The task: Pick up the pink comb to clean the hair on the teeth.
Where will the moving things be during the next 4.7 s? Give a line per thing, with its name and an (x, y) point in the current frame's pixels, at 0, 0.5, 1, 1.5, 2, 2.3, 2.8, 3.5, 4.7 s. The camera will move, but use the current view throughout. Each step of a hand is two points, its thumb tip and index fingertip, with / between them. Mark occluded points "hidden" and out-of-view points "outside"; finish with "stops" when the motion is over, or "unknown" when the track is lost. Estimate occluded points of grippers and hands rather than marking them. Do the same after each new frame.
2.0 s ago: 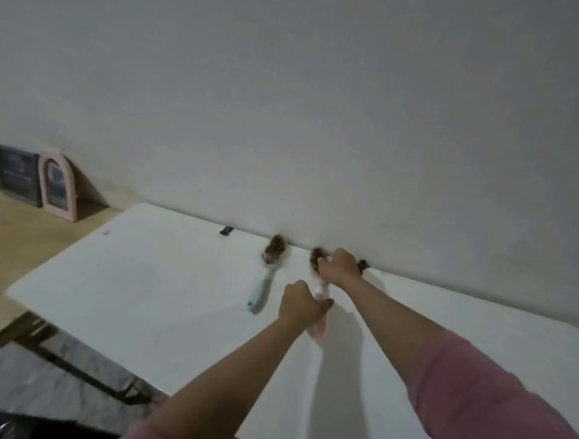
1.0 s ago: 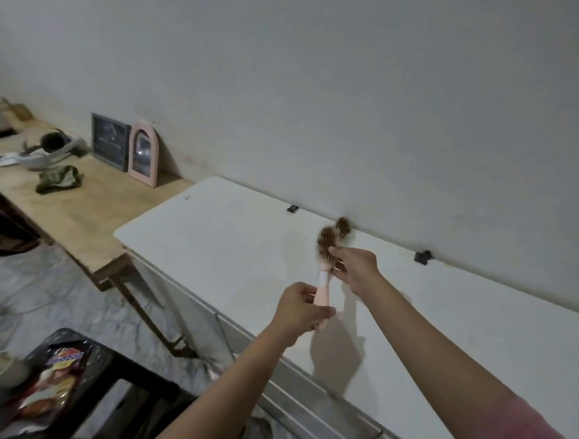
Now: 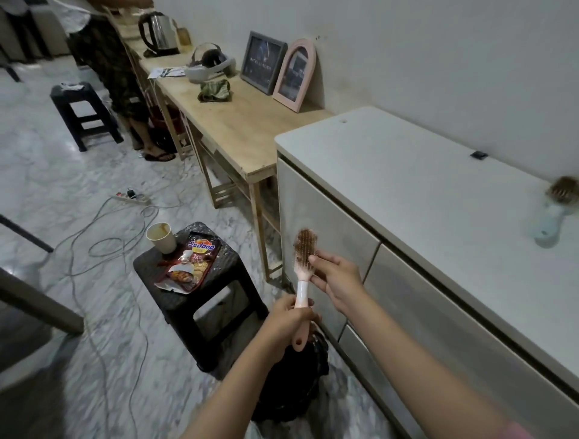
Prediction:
pink hairbrush: (303, 285) (289, 338) (264, 353) (219, 357) (198, 352) (228, 353) (241, 354) (245, 358) (170, 370)
left hand: (315, 317)/(314, 306) (298, 353)/(297, 357) (273, 368)/(272, 376) (235, 365)/(236, 368) (215, 368)/(214, 361) (242, 365)/(240, 372) (252, 372)/(250, 376) (256, 375)/(256, 380) (193, 380)/(189, 372)
right hand: (308, 261)/(312, 256) (294, 312)/(298, 313) (287, 322)/(284, 331) (324, 313)/(323, 320) (334, 310)/(333, 317) (299, 328)/(296, 332) (288, 329)/(285, 332) (264, 345)/(267, 344) (336, 311)/(341, 319)

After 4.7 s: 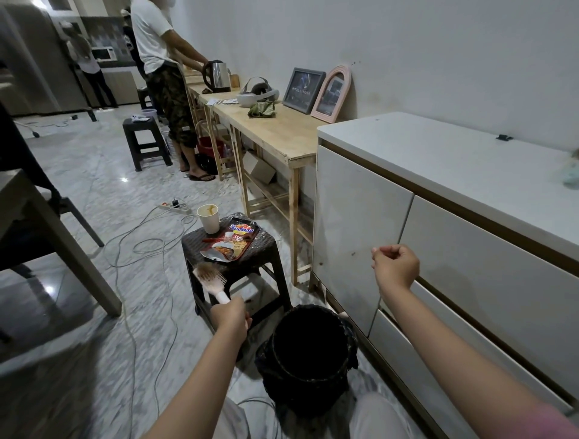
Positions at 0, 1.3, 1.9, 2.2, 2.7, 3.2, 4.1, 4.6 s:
pink hairbrush: (220, 295) (290, 277) (222, 286) (237, 275) (267, 273) (293, 278) (271, 288) (228, 297)
left hand: (240, 305)/(235, 304) (298, 294)/(297, 298) (239, 296)/(236, 294) (252, 293)/(250, 291) (277, 288)/(278, 290) (303, 293)/(300, 299) (283, 302)/(283, 303) (246, 308)/(243, 307)
right hand: (373, 249)/(379, 251) (315, 256)/(317, 254) (358, 243)/(360, 243) (344, 254)/(342, 250) (330, 255)/(332, 253) (284, 259)/(290, 243) (318, 264)/(336, 260) (359, 244)/(374, 247)

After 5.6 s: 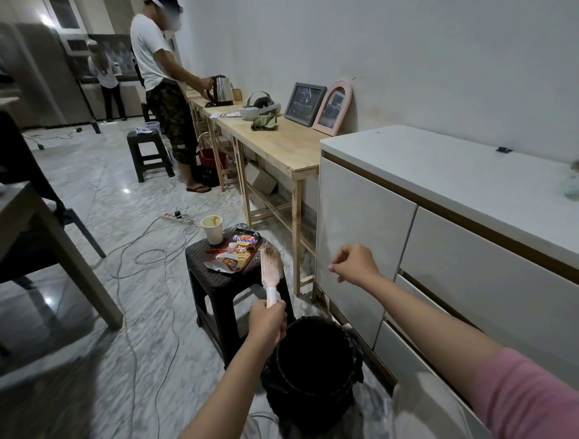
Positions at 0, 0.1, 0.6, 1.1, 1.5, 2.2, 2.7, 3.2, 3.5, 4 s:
pink hairbrush: (271, 288) (272, 289) (295, 290) (284, 290) (291, 292) (284, 292) (242, 296) (249, 289) (266, 284) (302, 290)
left hand: (282, 304)/(282, 309) (283, 305)/(284, 310) (302, 304)/(301, 311) (293, 304)/(293, 310) (299, 306)/(297, 311) (295, 302)/(296, 308) (257, 307)/(257, 309) (261, 299)/(263, 303) (276, 295)/(279, 300) (310, 303)/(307, 309)
right hand: (331, 267)/(336, 269) (326, 260)/(335, 269) (298, 264)/(307, 248) (308, 264)/(309, 268) (300, 260)/(308, 247) (311, 271)/(308, 270) (343, 258)/(346, 256) (342, 278)/(338, 282) (338, 271)/(328, 270) (314, 258)/(319, 248)

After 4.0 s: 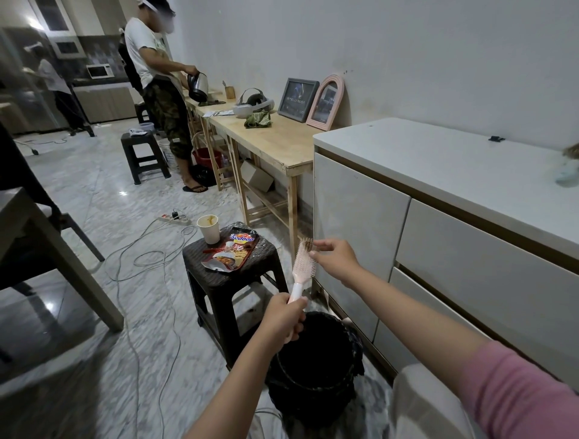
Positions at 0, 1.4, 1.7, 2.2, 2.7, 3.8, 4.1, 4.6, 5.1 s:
pink hairbrush: (298, 286) (273, 274) (282, 272) (294, 272) (267, 279) (293, 287) (298, 289) (292, 286) (262, 294)
left hand: (305, 299)/(303, 305) (284, 286)/(282, 293) (291, 287)/(290, 293) (301, 286)/(299, 293) (279, 291)/(280, 297) (300, 302)/(297, 309) (303, 303)/(299, 308) (298, 300)/(297, 310) (273, 308)/(273, 313)
right hand: (309, 253)/(314, 244) (341, 270)/(339, 271) (333, 266)/(330, 259) (307, 237)/(310, 264) (325, 232)/(333, 250) (309, 252)/(317, 240) (313, 250)/(315, 244) (316, 248)/(313, 252) (340, 238)/(338, 238)

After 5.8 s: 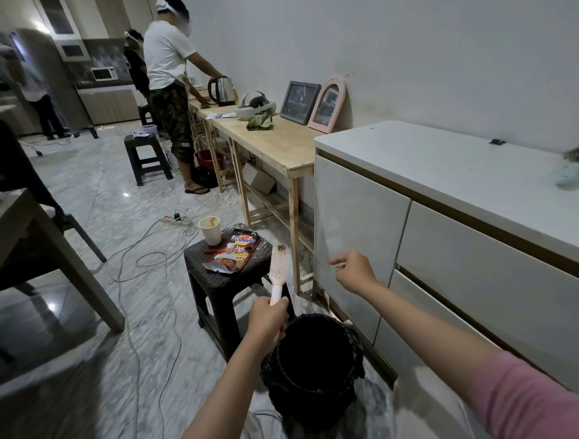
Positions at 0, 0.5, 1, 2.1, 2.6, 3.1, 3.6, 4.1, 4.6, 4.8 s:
pink hairbrush: (277, 287) (282, 288) (296, 290) (263, 296) (272, 293) (293, 293) (301, 293) (303, 293) (297, 294) (298, 295)
left hand: (284, 299)/(284, 307) (289, 299)/(289, 307) (302, 303)/(298, 310) (273, 309)/(274, 316) (281, 304)/(282, 309) (301, 307)/(300, 315) (305, 308)/(302, 318) stops
right hand: (340, 270)/(330, 266) (333, 270)/(330, 260) (309, 249)/(312, 241) (335, 247)/(336, 251) (337, 265)/(334, 257) (292, 278)/(314, 243) (300, 258)/(313, 243) (313, 244)/(313, 245) (323, 242)/(315, 242) (304, 260)/(312, 242)

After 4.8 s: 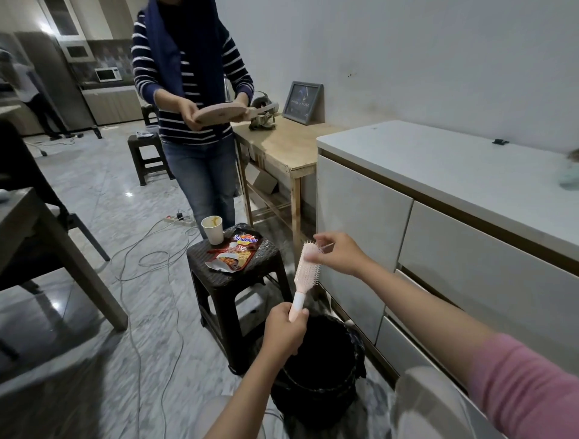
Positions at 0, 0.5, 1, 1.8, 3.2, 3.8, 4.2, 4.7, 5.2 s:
pink hairbrush: (299, 293) (300, 290) (303, 291) (299, 297) (286, 293) (292, 292) (294, 298) (291, 298) (306, 279)
left hand: (305, 310)/(304, 318) (304, 305)/(302, 312) (307, 305)/(302, 314) (309, 309)/(307, 320) (294, 307)/(294, 316) (300, 307)/(298, 316) (301, 313)/(299, 323) (301, 308)/(303, 318) (315, 288)/(307, 292)
right hand: (305, 259)/(314, 241) (304, 252)/(314, 242) (315, 242)/(316, 244) (318, 245)/(320, 249) (307, 255)/(315, 264) (297, 274)/(306, 274) (307, 277)/(308, 284) (309, 277)/(309, 264) (310, 257)/(318, 255)

